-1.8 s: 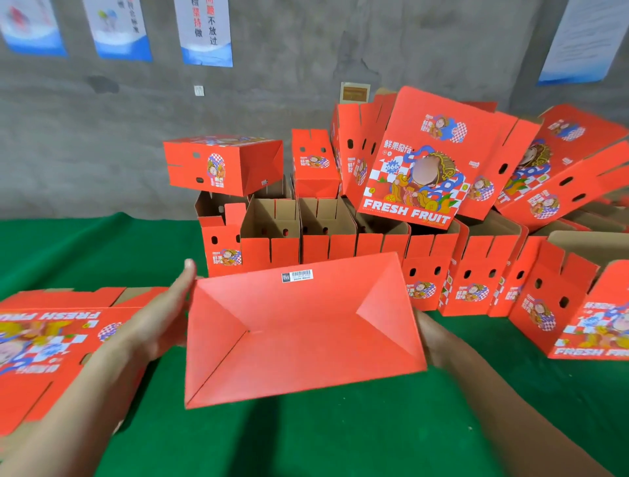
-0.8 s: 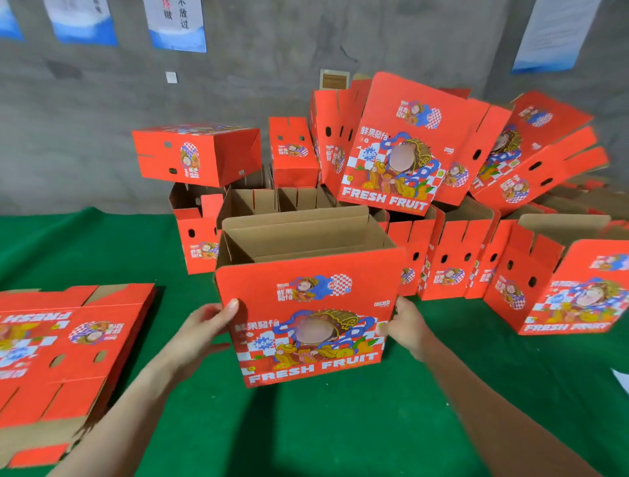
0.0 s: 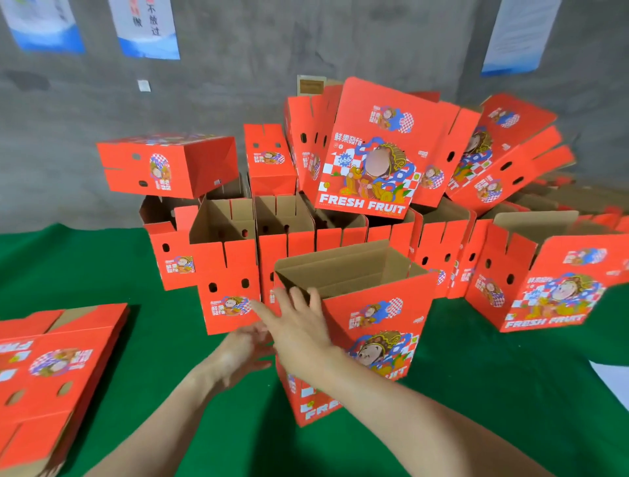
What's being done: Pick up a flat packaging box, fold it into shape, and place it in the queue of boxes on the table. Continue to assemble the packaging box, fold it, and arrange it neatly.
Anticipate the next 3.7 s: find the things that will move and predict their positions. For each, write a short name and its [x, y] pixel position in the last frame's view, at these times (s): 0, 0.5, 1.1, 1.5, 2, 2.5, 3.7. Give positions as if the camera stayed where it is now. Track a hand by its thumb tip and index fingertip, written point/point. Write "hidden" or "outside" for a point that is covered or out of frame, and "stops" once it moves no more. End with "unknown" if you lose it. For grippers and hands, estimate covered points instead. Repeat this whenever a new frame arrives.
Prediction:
red Fresh Fruit cardboard box: [354, 329] [416, 286] [400, 303] [441, 275] [455, 282] [470, 267] hidden
red Fresh Fruit cardboard box: [39, 374] hidden hidden hidden hidden hidden outside
left hand: [265, 331]/[283, 324] [283, 325]/[292, 321] [362, 313]/[361, 262] [390, 282]/[373, 234] [406, 308]/[418, 278] [391, 283]/[391, 265] outside
right hand: [280, 337]/[256, 291] [359, 270]/[358, 256] [393, 306]/[386, 291] [455, 257]/[440, 254] [427, 291]/[416, 266] [423, 264]/[421, 253] [125, 376]/[130, 357]

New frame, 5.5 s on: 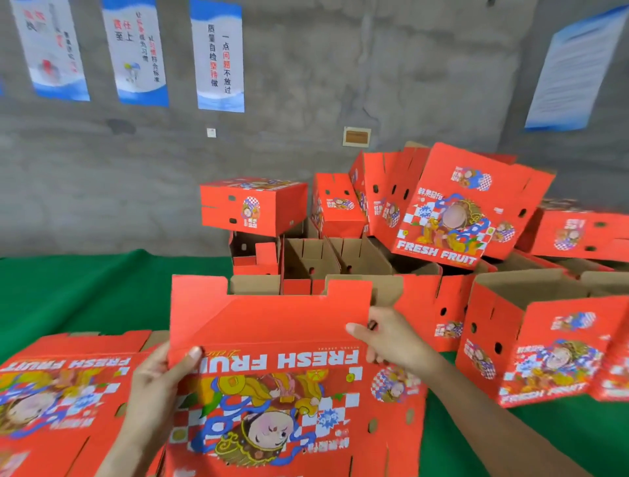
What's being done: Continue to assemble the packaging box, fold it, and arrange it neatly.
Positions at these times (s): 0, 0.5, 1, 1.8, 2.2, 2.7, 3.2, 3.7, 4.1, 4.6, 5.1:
red Fresh Fruit cardboard box: [295, 388] [325, 387] [351, 381] [367, 401] [369, 402] [365, 400] [368, 406] [371, 416] [363, 416] [367, 418] [365, 413]
left hand: [200, 356]/[206, 339] [207, 319]/[252, 337] [245, 333]/[254, 332] [260, 356]/[246, 323] [263, 358]/[283, 313] [309, 342]/[312, 327] [295, 332]/[305, 308] [310, 335]/[302, 341] [318, 361]/[306, 307] [299, 317]/[291, 297] [244, 344]/[271, 369]
right hand: [345, 324]/[347, 327] [394, 322]/[385, 332] [419, 307]/[413, 320] [412, 330]/[414, 346] [411, 336]/[426, 365] [411, 347]/[410, 314] [405, 350]/[410, 343] [397, 331]/[392, 313] [380, 356]/[381, 311] [399, 317]/[391, 304] [433, 389]/[425, 390]

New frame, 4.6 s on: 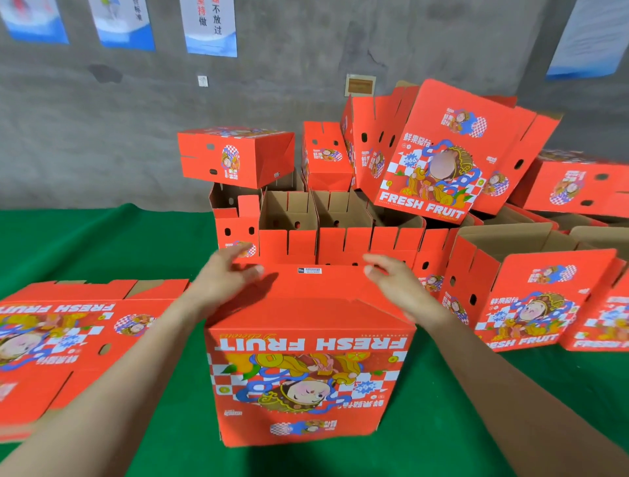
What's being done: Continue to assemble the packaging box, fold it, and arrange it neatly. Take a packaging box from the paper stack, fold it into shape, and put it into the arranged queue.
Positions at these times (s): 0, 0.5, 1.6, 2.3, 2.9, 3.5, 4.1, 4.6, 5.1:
red Fresh Fruit cardboard box: [310, 354] [309, 345] [328, 320] [346, 331] [439, 309] [419, 295] [443, 302] stops
red Fresh Fruit cardboard box: [69, 344] [69, 344] [69, 344] [69, 344] [69, 344] [69, 344] [37, 351] [46, 383] [62, 387]
left hand: [261, 263]/[256, 244] [201, 286]/[235, 312] [260, 340]/[257, 335] [279, 288]/[294, 311] [350, 280]/[362, 291] [275, 315]/[275, 320] [106, 367]/[98, 355] [120, 384]/[114, 353] [102, 376]/[81, 364]
right hand: [365, 265]/[361, 253] [395, 333]/[386, 334] [388, 339]/[391, 302] [362, 308]/[337, 282] [422, 318]/[370, 272] [367, 292]/[349, 273] [249, 316]/[233, 296] [191, 363]/[186, 348] [188, 345]/[192, 349]

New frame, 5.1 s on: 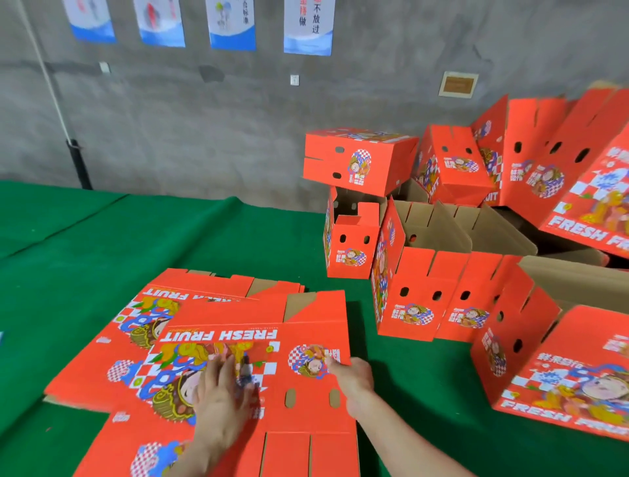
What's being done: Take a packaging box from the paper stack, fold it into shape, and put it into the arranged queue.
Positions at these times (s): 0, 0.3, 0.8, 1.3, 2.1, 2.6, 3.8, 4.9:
red Fresh Fruit cardboard box: [231, 388] [275, 361] [464, 384] [586, 426] outside outside outside outside
left hand: [256, 381]/[231, 362] [208, 345]/[181, 333] [283, 277]/[290, 274] [352, 314]/[359, 302] [354, 272]/[392, 290] [373, 256]/[409, 294] [440, 389]/[430, 323] [472, 346]/[494, 310]
right hand: [326, 361]/[329, 366] [363, 330]/[362, 326] [553, 372]/[550, 368] [556, 340]/[565, 310] [601, 320]/[578, 318] outside/[610, 331] outside outside

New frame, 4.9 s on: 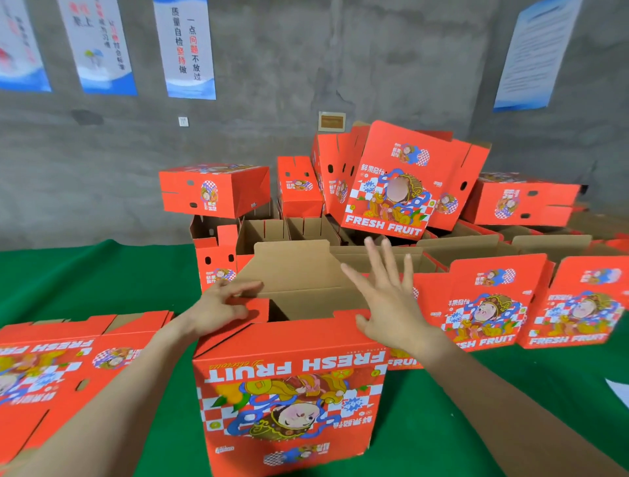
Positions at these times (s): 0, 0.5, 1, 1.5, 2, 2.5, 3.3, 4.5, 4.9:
red Fresh Fruit cardboard box: [290, 374] [281, 377] [285, 391] [289, 392] [290, 393] [287, 393] [207, 317] [260, 175] [305, 189]
left hand: [248, 316]/[263, 286] [236, 315]/[248, 281] [231, 311]/[236, 305] [255, 335]/[246, 291] [258, 348]/[248, 296] [237, 301]/[227, 276] [91, 348]/[102, 312] [198, 216]/[210, 202] [242, 236]/[245, 213]
right hand: [358, 311]/[341, 257] [359, 323]/[341, 298] [345, 325]/[338, 332] [323, 324]/[323, 294] [319, 331]/[322, 292] [352, 287]/[349, 283] [288, 321]/[279, 294] [308, 188]/[312, 178] [303, 217]/[300, 182]

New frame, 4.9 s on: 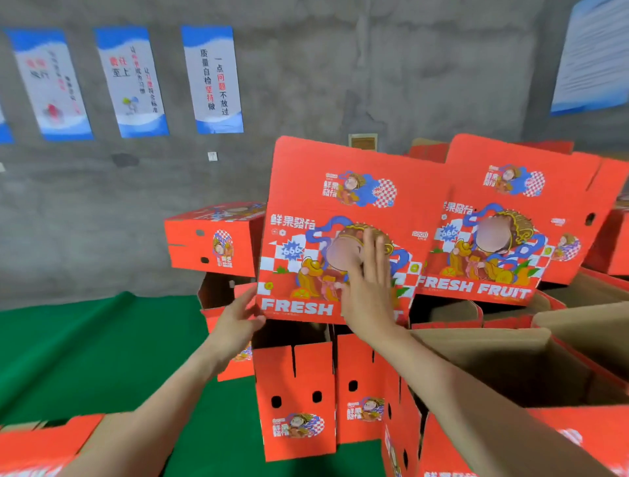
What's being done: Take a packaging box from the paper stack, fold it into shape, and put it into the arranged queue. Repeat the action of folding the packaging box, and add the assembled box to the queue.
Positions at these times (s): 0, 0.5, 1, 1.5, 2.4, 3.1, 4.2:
red Fresh Fruit cardboard box: [349, 236] [350, 228] [352, 226] [347, 223] stops
red Fresh Fruit cardboard box: [44, 447] [44, 447] [44, 447] outside outside outside hidden
left hand: [263, 319]/[267, 283] [279, 316]/[248, 273] [193, 360]/[187, 335] outside outside outside outside
right hand: [352, 285]/[346, 235] [337, 301]/[309, 255] [319, 301]/[309, 259] [163, 448]/[141, 416] outside [170, 461]/[163, 475] outside

